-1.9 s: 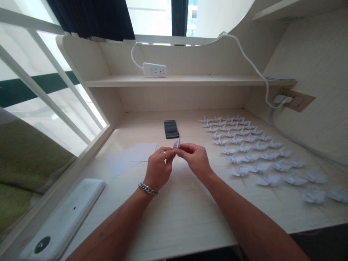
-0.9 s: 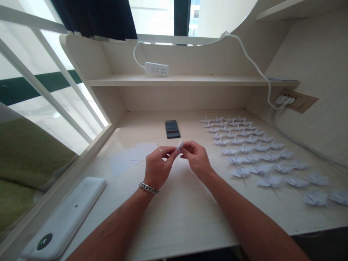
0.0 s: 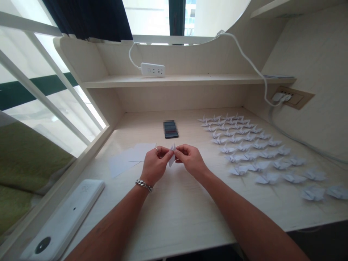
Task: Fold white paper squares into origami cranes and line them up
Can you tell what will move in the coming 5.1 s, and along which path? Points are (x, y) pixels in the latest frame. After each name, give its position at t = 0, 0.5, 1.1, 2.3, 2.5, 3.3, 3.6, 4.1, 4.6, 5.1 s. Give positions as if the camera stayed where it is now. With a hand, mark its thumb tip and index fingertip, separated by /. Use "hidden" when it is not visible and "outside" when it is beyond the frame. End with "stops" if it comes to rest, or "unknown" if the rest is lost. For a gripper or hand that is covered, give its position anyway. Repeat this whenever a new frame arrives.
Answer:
white paper origami crane: (172, 155) (173, 156) (172, 155) (171, 157) (171, 158) (175, 148) (173, 150) (174, 151) (174, 154) (174, 155)
right hand: (173, 151)/(173, 153) (174, 151)/(175, 154) (170, 152)/(174, 154) (170, 158)/(173, 161) (170, 161)/(173, 164) (173, 150)/(176, 153) (173, 150)/(175, 150) (174, 152)/(177, 149) (175, 156)/(176, 152) (175, 154)/(176, 152)

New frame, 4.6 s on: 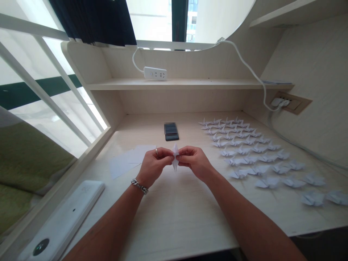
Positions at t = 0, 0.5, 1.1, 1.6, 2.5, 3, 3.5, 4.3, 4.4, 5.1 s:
left hand: (175, 158)/(175, 156) (175, 157)/(175, 155) (177, 157)/(174, 155) (176, 157)/(170, 153) (172, 152)/(162, 150) (175, 154)/(170, 149) (176, 157)/(175, 155) (174, 155)/(175, 152) (175, 154)/(176, 153) (175, 155)/(176, 157)

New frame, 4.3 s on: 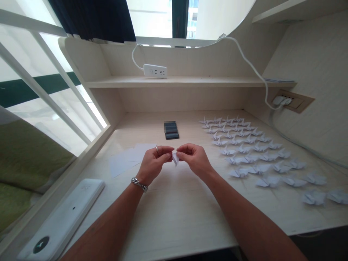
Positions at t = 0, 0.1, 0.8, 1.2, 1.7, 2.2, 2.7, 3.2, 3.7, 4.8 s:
white paper origami crane: (175, 157) (175, 157) (175, 159) (174, 159) (173, 157) (173, 153) (174, 153) (172, 150) stops

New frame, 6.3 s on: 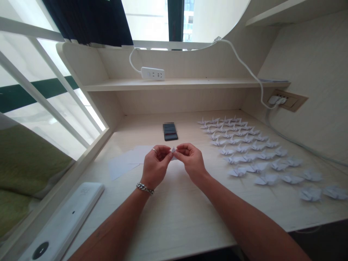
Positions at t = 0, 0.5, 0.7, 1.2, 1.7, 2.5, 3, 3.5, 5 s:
white paper origami crane: (173, 152) (175, 158) (175, 159) (174, 157) (170, 156) (169, 153) (171, 154) (172, 157) (166, 155)
left hand: (175, 154)/(170, 150) (176, 155)/(169, 152) (177, 156)/(170, 153) (175, 155)/(168, 152) (173, 151)/(171, 155) (171, 149)/(170, 152) (173, 152)/(170, 151) (175, 156)/(171, 154) (167, 151)/(164, 152)
right hand: (173, 152)/(178, 148) (173, 153)/(179, 148) (173, 154)/(178, 148) (172, 152)/(174, 148) (168, 158)/(170, 158) (172, 153)/(172, 154) (174, 154)/(174, 153) (173, 157)/(176, 152) (172, 129)/(171, 132)

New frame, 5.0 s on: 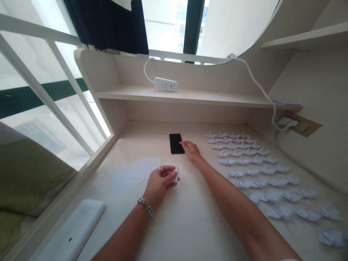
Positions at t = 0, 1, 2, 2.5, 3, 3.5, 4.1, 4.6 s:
white paper origami crane: (177, 175) (181, 176) (184, 180) (185, 181) (184, 180) (183, 177) stops
left hand: (180, 171)/(174, 170) (184, 174)/(178, 170) (189, 179)/(182, 175) (189, 181)/(183, 176) (187, 179)/(182, 174) (186, 177)/(179, 170) (186, 176)/(175, 169) (187, 174)/(173, 171)
right hand: (181, 142)/(179, 145) (184, 175)/(183, 173) (188, 180)/(186, 181) (189, 181)/(186, 183) (188, 179)/(185, 182) (189, 178)/(182, 179) (188, 177)/(185, 177) (187, 175)/(185, 177)

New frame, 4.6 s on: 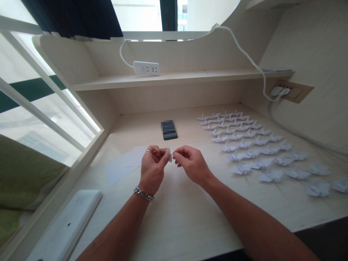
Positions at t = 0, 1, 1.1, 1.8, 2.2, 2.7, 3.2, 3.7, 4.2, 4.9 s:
white paper origami crane: (169, 155) (176, 157) (176, 157) (174, 156) (173, 153) (175, 157) (174, 163) (176, 160) (176, 154) (176, 158)
left hand: (173, 153)/(160, 153) (176, 156)/(171, 157) (176, 156)/(172, 157) (173, 152)/(168, 156) (170, 152)/(163, 148) (176, 158)/(171, 155) (175, 163)/(173, 167) (177, 157)/(172, 165) (174, 153)/(172, 160) (175, 154)/(172, 165)
right hand: (174, 154)/(173, 157) (175, 151)/(177, 157) (174, 151)/(177, 157) (175, 151)/(176, 155) (179, 149)/(178, 153) (179, 159)/(179, 164) (176, 164)/(177, 170) (175, 158)/(179, 165) (179, 153)/(180, 159) (179, 156)/(182, 162)

